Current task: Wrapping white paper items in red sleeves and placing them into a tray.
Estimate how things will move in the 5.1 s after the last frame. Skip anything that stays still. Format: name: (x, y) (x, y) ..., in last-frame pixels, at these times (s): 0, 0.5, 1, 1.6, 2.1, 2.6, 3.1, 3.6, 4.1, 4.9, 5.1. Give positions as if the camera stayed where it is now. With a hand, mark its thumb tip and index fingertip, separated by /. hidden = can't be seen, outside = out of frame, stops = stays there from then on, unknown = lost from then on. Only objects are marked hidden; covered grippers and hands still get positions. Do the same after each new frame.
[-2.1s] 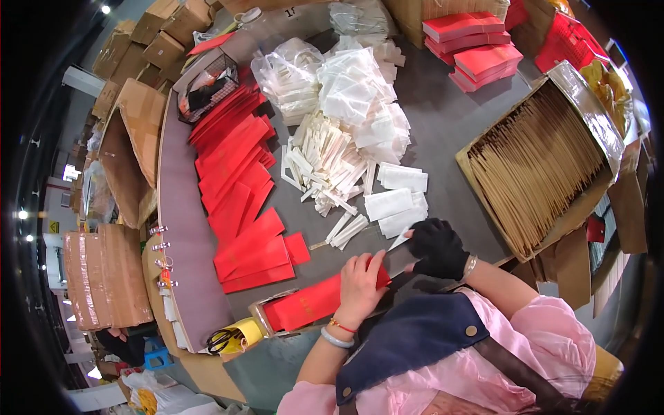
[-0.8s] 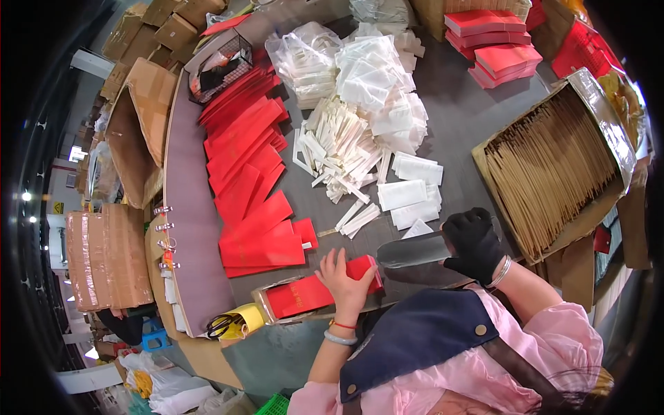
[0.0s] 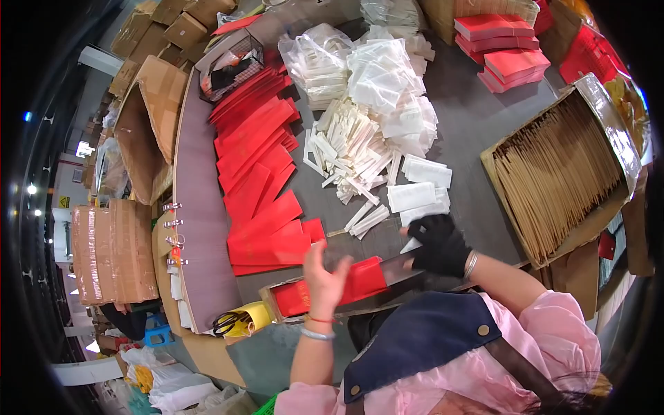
curved metal scoop: (403, 268) (403, 268) (403, 268) (403, 268) (403, 268) (403, 268) (403, 268) (403, 268) (451, 240) (428, 255) (415, 266)
red paper sleeve: (337, 286) (337, 286) (337, 286) (337, 286) (337, 286) (337, 286) (337, 286) (326, 293) (334, 286) (262, 227) (262, 227)
white napkin packet: (412, 244) (412, 244) (412, 244) (412, 244) (412, 244) (435, 219) (428, 252) (409, 263) hidden hidden hidden
pair of wooden chopsticks: hidden hidden hidden hidden hidden hidden (493, 209) (418, 263) hidden hidden hidden
left hand: (348, 260)/(323, 241) (306, 246)/(291, 230) (364, 231)/(362, 226) (353, 224)/(350, 223) (354, 221)/(352, 216) (407, 235)/(401, 225) (410, 261)/(402, 250) (385, 290)/(375, 262) (401, 280)/(402, 253) (382, 273)/(349, 252) (383, 273)/(351, 252)
right hand: (410, 265)/(404, 232) (421, 227)/(415, 193) (458, 208)/(460, 176) (550, 206)/(553, 195) (547, 204)/(551, 194) (548, 205)/(552, 201) (490, 224)/(489, 221) (452, 256)/(446, 247) (408, 274)/(408, 254) (441, 273)/(441, 238) (422, 282)/(423, 250)

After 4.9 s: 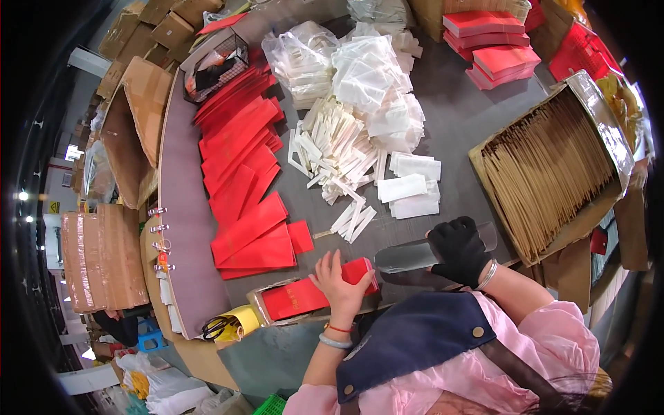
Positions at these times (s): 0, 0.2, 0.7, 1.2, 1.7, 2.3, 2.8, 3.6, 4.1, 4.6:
curved metal scoop: (417, 254) (404, 266) (411, 260) (411, 260) (411, 260) (411, 260) (411, 260) (419, 252) (410, 261) (420, 259)
red paper sleeve: (309, 293) (309, 293) (301, 297) (301, 297) (301, 297) (308, 293) (316, 292) (249, 233) stops
white napkin packet: (402, 188) (402, 188) (402, 188) (403, 187) (400, 192) (400, 263) hidden hidden hidden hidden
pair of wooden chopsticks: hidden hidden hidden hidden hidden (409, 266) (410, 252) hidden hidden hidden
left hand: (371, 274)/(337, 253) (372, 274)/(339, 253) (350, 229)/(344, 229) (388, 202)/(380, 187) (386, 205)/(376, 203) (377, 287)/(368, 264) (387, 284)/(378, 254) (366, 271)/(338, 252) (371, 274)/(344, 254) (359, 231)/(354, 231)
right hand: (431, 272)/(430, 238) (412, 282)/(412, 250) (490, 211)/(499, 190) (539, 205)/(544, 201) (537, 204)/(544, 197) (454, 253)/(443, 247) (428, 248)/(430, 243) (429, 268)/(432, 235) (392, 287)/(387, 257) (528, 197)/(538, 185)

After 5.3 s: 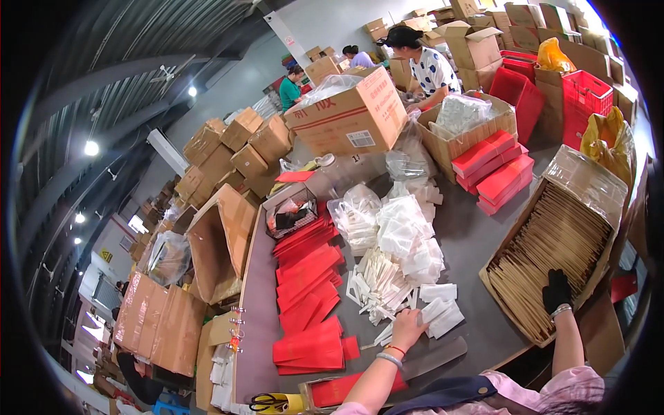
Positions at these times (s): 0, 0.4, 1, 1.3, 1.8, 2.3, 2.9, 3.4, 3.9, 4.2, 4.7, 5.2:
red paper sleeve: (340, 389) (340, 389) (340, 389) (351, 387) (353, 388) (349, 380) (310, 345) stops
white napkin packet: (433, 310) (433, 314) (431, 315) (428, 363) (422, 369) hidden hidden hidden hidden hidden hidden hidden
pair of wooden chopsticks: hidden hidden (478, 312) (434, 342) (439, 359) hidden hidden hidden hidden hidden hidden hidden
left hand: (426, 325)/(418, 313) (427, 328)/(421, 316) (428, 330)/(422, 321) (420, 375)/(415, 363) (415, 385)/(409, 362) (395, 379)/(400, 368) (405, 377)/(380, 363) (406, 377)/(381, 363) (394, 349)/(389, 341) (394, 343)/(391, 343) (421, 330)/(413, 322) (424, 334)/(416, 328)
right hand: (547, 288)/(550, 279) (552, 286)/(553, 279) (482, 329)/(478, 327) (474, 341)/(467, 334) (458, 352)/(457, 347) (446, 368)/(443, 345) (449, 370)/(445, 346) (448, 373)/(446, 348) (457, 348)/(456, 326) (549, 287)/(553, 273) (551, 292)/(554, 286) (546, 288)/(547, 278)

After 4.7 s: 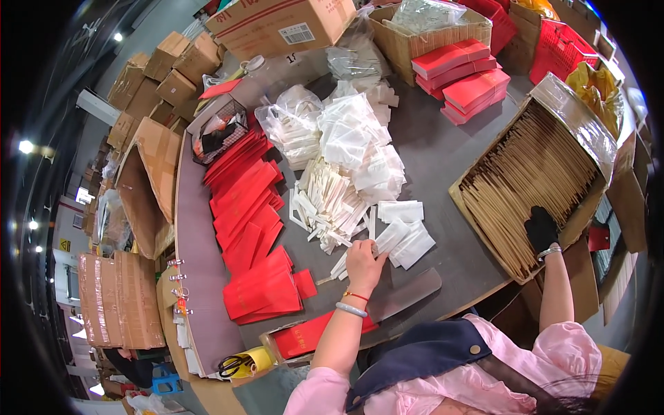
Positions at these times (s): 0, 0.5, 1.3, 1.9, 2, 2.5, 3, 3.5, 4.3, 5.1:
curved metal scoop: (407, 295) (407, 295) (407, 295) (411, 279) (410, 282) (409, 294) stops
red paper sleeve: (309, 334) (309, 334) (320, 332) (290, 308) (263, 292) stops
red paper sleeve: hidden hidden hidden (333, 322) (333, 322) (309, 329) (308, 325) (331, 321) stops
white napkin packet: (391, 237) (392, 237) (391, 302) hidden hidden hidden hidden hidden hidden hidden
pair of wooden chopsticks: hidden (504, 191) (411, 287) hidden hidden hidden hidden hidden hidden hidden
left hand: (385, 254)/(375, 245) (389, 260)/(379, 253) (388, 321)/(376, 296) (335, 305)/(340, 294) (326, 303)/(322, 289) (375, 311)/(343, 296) (371, 308)/(345, 291) (355, 269)/(350, 268) (351, 269)/(348, 267) (381, 258)/(371, 247)
right hand: (528, 222)/(531, 216) (528, 219)/(529, 208) (431, 280)/(431, 274) (425, 296)/(423, 269) (425, 294)/(424, 266) (426, 305)/(420, 279) (388, 320)/(382, 291) (536, 216)/(542, 207) (540, 212)/(541, 205) (468, 248)/(463, 242)

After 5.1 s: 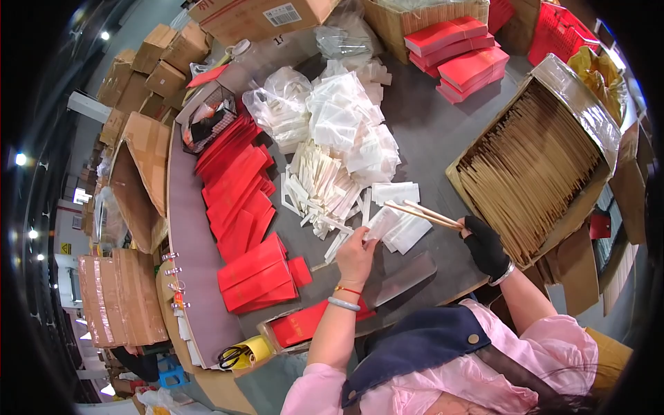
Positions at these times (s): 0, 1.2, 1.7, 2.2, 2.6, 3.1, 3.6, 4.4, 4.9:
curved metal scoop: (403, 280) (411, 269) (406, 273) (400, 281) stops
red paper sleeve: (311, 322) (318, 315) (250, 271) stops
white napkin packet: hidden (381, 220) (381, 220) (381, 220) (381, 220) (383, 221) (384, 217) (383, 289) (383, 289)
left hand: (375, 242)/(365, 231) (382, 300)/(384, 281) (355, 296)/(331, 280) (368, 296)/(341, 279) (348, 259)/(343, 259) (380, 235)/(368, 224) (380, 229)/(369, 220) (378, 298)/(368, 282) (384, 306)/(370, 280)
right hand: (466, 232)/(460, 226) (398, 288)/(395, 269) (423, 286)/(422, 256) (387, 308)/(384, 277) (487, 216)/(492, 198) (526, 203)/(530, 202) (525, 208)/(528, 201) (447, 260)/(436, 252) (428, 264)/(425, 256)

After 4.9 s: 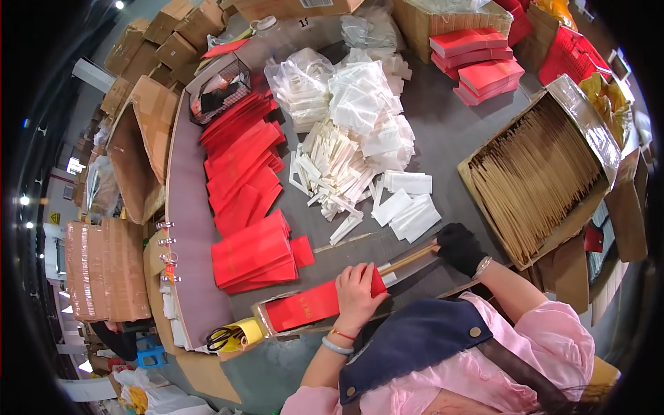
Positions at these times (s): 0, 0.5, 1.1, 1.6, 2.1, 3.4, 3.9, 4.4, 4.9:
red paper sleeve: (316, 302) (313, 291) (252, 252) stops
white napkin packet: (392, 206) (392, 206) (392, 206) (392, 206) (392, 206) (387, 209) (380, 214) (400, 276) hidden
left hand: (387, 293)/(377, 265) (370, 286)/(374, 271) (381, 281)/(365, 265) (377, 279)/(350, 264) (375, 282)/(349, 259) (381, 218)/(374, 203) (376, 222)/(369, 214) (381, 294)/(372, 273) (387, 294)/(379, 269)
right hand: (433, 255)/(430, 247) (418, 272)/(417, 247) (425, 269)/(435, 242) (424, 277)/(429, 248) (386, 290)/(382, 269) (529, 212)/(532, 207) (534, 210)/(537, 199) (454, 263)/(445, 254) (424, 260)/(425, 255)

